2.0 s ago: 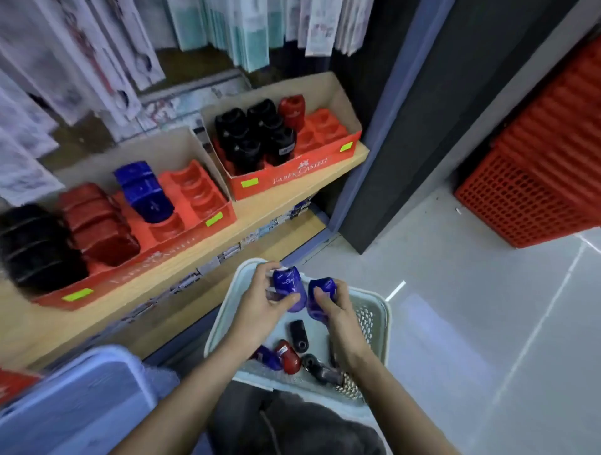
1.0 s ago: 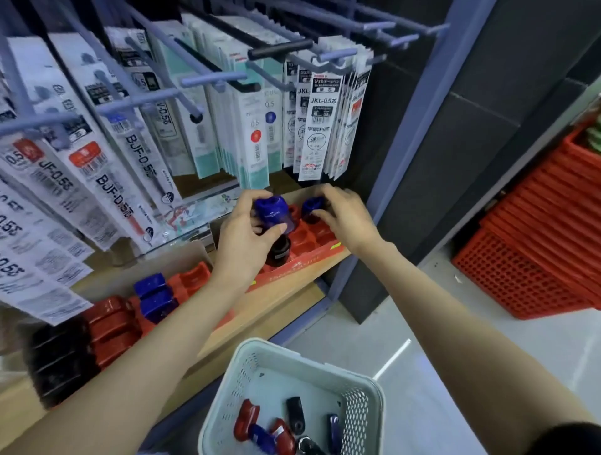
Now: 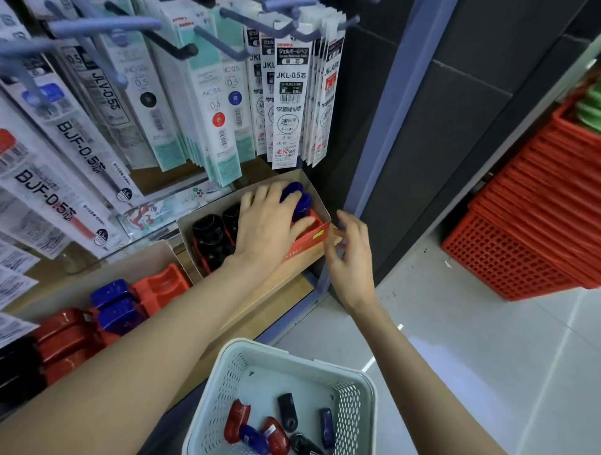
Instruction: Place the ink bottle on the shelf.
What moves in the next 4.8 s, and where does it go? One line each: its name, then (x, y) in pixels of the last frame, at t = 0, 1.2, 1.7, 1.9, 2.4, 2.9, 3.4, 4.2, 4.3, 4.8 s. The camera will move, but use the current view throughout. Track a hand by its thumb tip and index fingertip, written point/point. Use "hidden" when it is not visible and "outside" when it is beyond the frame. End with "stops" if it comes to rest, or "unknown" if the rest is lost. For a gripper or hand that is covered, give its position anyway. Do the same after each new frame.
black oblong sharpener: (287, 411) (287, 411) (273, 393) (268, 396) (265, 392) (264, 393) (234, 389) (76, 416) (70, 419) (86, 423)
black oblong sharpener: (301, 444) (301, 444) (301, 444) (301, 444) (297, 427) (292, 410) (270, 381) (160, 288) (151, 292) (153, 274)
left hand: (310, 214)/(295, 188) (249, 413)/(254, 394) (274, 384)/(271, 383) (269, 385)/(263, 382) (266, 381)/(261, 377) (266, 382)/(260, 378) (228, 376)/(228, 365) (53, 411)/(55, 387) (40, 423)/(51, 387) (51, 437)/(64, 396)
right hand: (326, 236)/(331, 211) (292, 423)/(302, 413) (272, 404)/(279, 388) (304, 416)/(299, 405) (288, 437)/(288, 426) (288, 398)/(301, 394) (274, 357)/(281, 353) (166, 302)/(162, 278) (161, 305)/(153, 279) (174, 267)/(147, 243)

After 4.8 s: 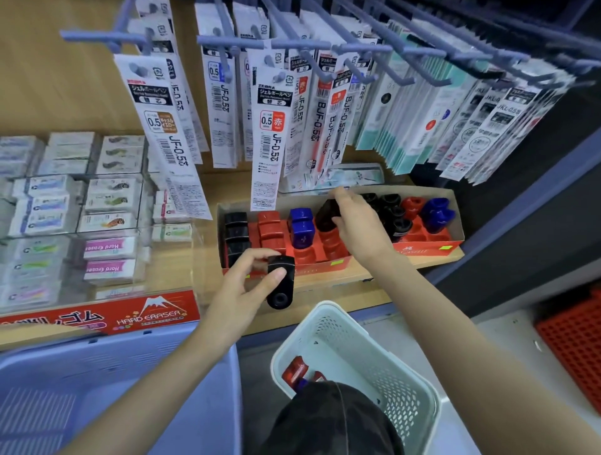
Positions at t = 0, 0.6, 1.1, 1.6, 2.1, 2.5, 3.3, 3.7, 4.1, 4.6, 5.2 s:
black oblong sharpener: (280, 281) (311, 263) (332, 222) (332, 229) (325, 228) stops
red translucent sharpener: (295, 371) (295, 371) (295, 371) (295, 371) (295, 371) (314, 358) (369, 321) (422, 236) (408, 220) (408, 219) (430, 220)
red translucent sharpener: (318, 377) (318, 377) (318, 377) (318, 377) (318, 377) (322, 379) (403, 320) (452, 207) (420, 217) stops
left hand: (285, 270)/(286, 255) (307, 257)/(293, 243) (300, 301)/(302, 266) (302, 308)/(313, 285) (301, 365)/(309, 351) (295, 373)/(307, 353) (371, 325)/(377, 303) (424, 244)/(423, 223) (408, 229)/(410, 210) (408, 227)/(403, 205) (392, 246)/(390, 214)
right hand: (343, 217)/(332, 192) (309, 274)/(310, 237) (331, 232)/(341, 212) (344, 238)/(346, 222) (341, 389)/(341, 378) (323, 384)/(327, 369) (391, 325)/(412, 318) (437, 217)/(449, 201) (424, 221)/(425, 206) (430, 230)/(417, 216) (434, 224)/(433, 213)

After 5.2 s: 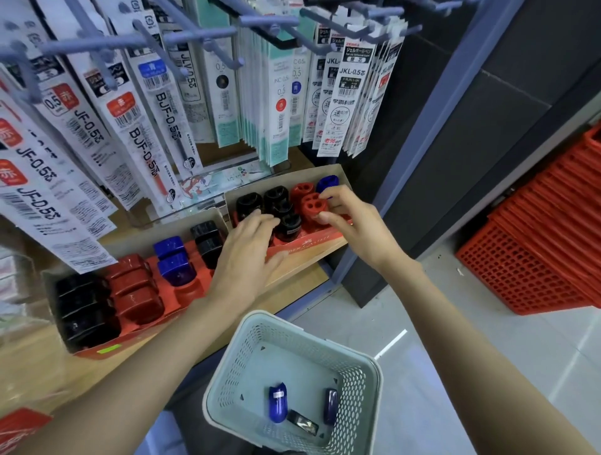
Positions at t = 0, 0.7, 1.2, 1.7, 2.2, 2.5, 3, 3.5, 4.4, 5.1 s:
blue translucent sharpener: (278, 402) (278, 402) (278, 402) (283, 397) (285, 345) (248, 332) (117, 359) (121, 354) (347, 200) (340, 210)
blue oblong sharpener: (332, 406) (332, 406) (321, 397) (312, 390) (318, 356) (295, 317) (182, 268) (181, 284) stops
left hand: (286, 248)/(277, 213) (281, 303)/(287, 288) (278, 383)/(271, 366) (289, 393)/(279, 386) (287, 340)/(284, 325) (254, 321)/(250, 304) (123, 348)/(105, 330) (129, 347)/(110, 325) (297, 229)/(285, 205) (275, 267)/(282, 248)
right hand: (322, 213)/(319, 200) (350, 274)/(344, 257) (329, 401)/(332, 386) (308, 389)/(319, 376) (313, 354)/(322, 330) (289, 320)/(300, 295) (184, 281)/(182, 259) (186, 287)/(174, 260) (356, 210)/(346, 184) (345, 215)/(342, 204)

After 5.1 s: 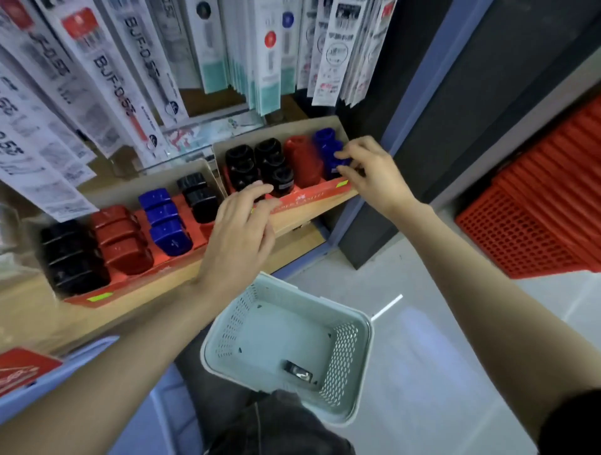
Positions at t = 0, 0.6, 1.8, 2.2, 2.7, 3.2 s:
black oblong sharpener: (299, 372) (297, 370) (217, 253) (206, 208) (208, 217) (211, 216)
left hand: (265, 220)/(273, 201) (248, 364)/(227, 308) (205, 265)/(197, 250) (150, 293)/(113, 248) (150, 291)/(111, 246) (127, 286)/(69, 250)
right hand: (341, 169)/(338, 157) (294, 375)/(301, 365) (238, 258)/(233, 233) (218, 205)/(198, 182) (216, 207)/(198, 190) (223, 237)/(232, 202)

